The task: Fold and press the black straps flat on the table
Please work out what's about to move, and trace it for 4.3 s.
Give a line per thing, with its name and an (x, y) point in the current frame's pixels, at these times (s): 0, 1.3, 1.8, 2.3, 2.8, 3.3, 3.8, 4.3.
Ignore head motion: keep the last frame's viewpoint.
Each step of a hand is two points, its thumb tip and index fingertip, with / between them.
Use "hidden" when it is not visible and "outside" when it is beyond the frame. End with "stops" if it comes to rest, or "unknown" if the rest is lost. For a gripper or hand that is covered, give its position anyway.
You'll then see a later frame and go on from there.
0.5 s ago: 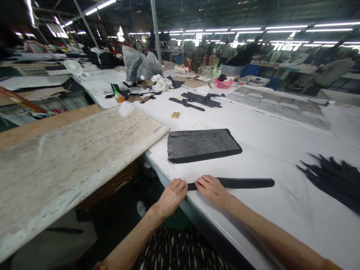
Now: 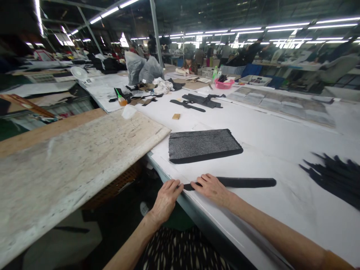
black fabric strap: (227, 182) (222, 188) (210, 190) (192, 196) (186, 198) (185, 199) (167, 208) (165, 208)
left hand: (174, 192)/(185, 187) (175, 193)/(172, 200) (170, 195)/(169, 201) (165, 203)/(162, 211) (176, 193)/(177, 199) (185, 194)/(184, 201) (172, 202)/(170, 209) (169, 203)/(168, 210)
right hand: (199, 187)/(193, 184) (212, 188)/(200, 190) (211, 188)/(205, 189) (192, 195)/(191, 196) (191, 195)/(191, 196) (207, 186)/(203, 187) (194, 193)/(193, 194) (194, 192)/(193, 194)

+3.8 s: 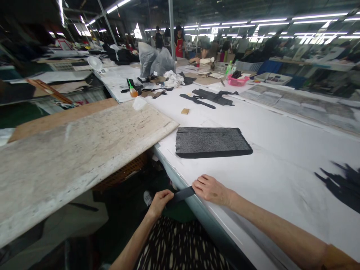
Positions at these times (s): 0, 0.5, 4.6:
right hand: (198, 187)/(197, 188) (198, 187)/(197, 188) (300, 164)/(291, 166)

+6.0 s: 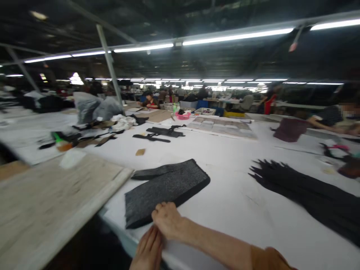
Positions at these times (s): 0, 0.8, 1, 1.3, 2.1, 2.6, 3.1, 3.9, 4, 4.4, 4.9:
black fabric strap: hidden (176, 201) (197, 183) (235, 170) (220, 201) (201, 215) (200, 216) (198, 219) stops
stack of dark gray fabric straps: (168, 191) (174, 188) (169, 192) (169, 193) (173, 192) stops
right hand: (160, 226)/(158, 218) (172, 198)/(169, 200) (200, 177)/(200, 178) (249, 159)/(255, 161) (208, 197)/(207, 200) (192, 232)/(188, 237) (177, 230)/(174, 232) (177, 237)/(177, 240) (178, 237)/(178, 241) (178, 239)/(173, 241) (178, 241)/(170, 239)

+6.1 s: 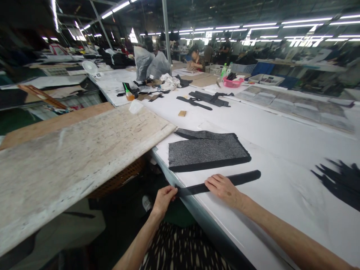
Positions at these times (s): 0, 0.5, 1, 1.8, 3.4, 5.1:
black fabric strap: (217, 184) (206, 192) (192, 196) (188, 198) (159, 208) hidden
left hand: (179, 189)/(177, 195) (172, 195)/(169, 201) (165, 198)/(165, 203) (189, 193)/(188, 200) (160, 205)/(156, 214) unknown
right hand: (210, 184)/(206, 184) (217, 186)/(212, 187) (199, 190)/(198, 193) (217, 185)/(213, 186) (211, 184)/(204, 185) unknown

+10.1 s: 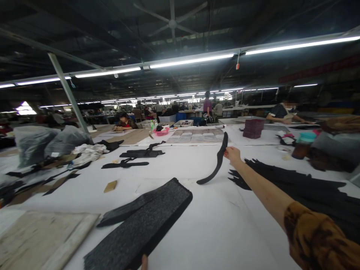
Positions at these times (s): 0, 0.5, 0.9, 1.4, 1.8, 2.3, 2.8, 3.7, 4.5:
black fabric strap: (219, 164) (196, 198) (186, 239) (185, 251) (183, 254) (184, 256) (185, 260) (184, 263) (174, 269)
right hand: (224, 145)/(222, 147) (194, 189)/(193, 192) (173, 252)/(177, 255) outside outside outside outside outside outside

